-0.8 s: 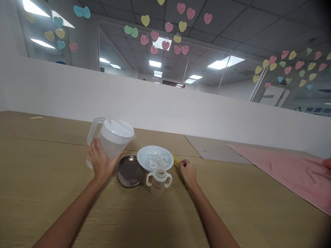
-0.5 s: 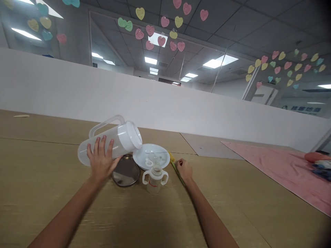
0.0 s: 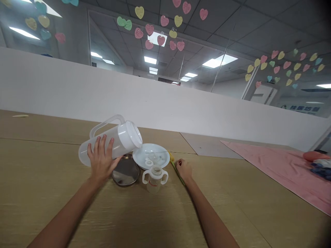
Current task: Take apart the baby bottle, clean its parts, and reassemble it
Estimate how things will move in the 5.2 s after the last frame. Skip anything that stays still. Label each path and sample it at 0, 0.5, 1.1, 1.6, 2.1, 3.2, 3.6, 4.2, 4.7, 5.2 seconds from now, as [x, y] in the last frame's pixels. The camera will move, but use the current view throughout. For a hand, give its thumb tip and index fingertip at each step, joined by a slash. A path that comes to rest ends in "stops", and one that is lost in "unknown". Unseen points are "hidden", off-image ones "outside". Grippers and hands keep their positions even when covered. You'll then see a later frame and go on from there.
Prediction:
translucent plastic pitcher with white lid: [111, 145] [115, 142] [126, 148] [113, 146] [97, 144] [99, 145] stops
yellow sponge bottle brush: [174, 164] [174, 164] [174, 164] [174, 164] [172, 163] [189, 144] [173, 145] [167, 151] [164, 156] [168, 151]
clear silicone bottle nipple: hidden hidden hidden hidden hidden [158, 147] [160, 136] [160, 134] stops
left hand: [122, 154]/[113, 138] [125, 154]/[110, 137] [127, 161]/[121, 148] unknown
right hand: [178, 162]/[177, 165] [178, 162]/[177, 165] [178, 163]/[177, 165] [178, 162]/[177, 165] [172, 163]/[174, 167] [187, 153]/[186, 150] [175, 155]/[174, 149] [172, 159]/[171, 154] [171, 160]/[169, 156] [175, 158]/[172, 152]

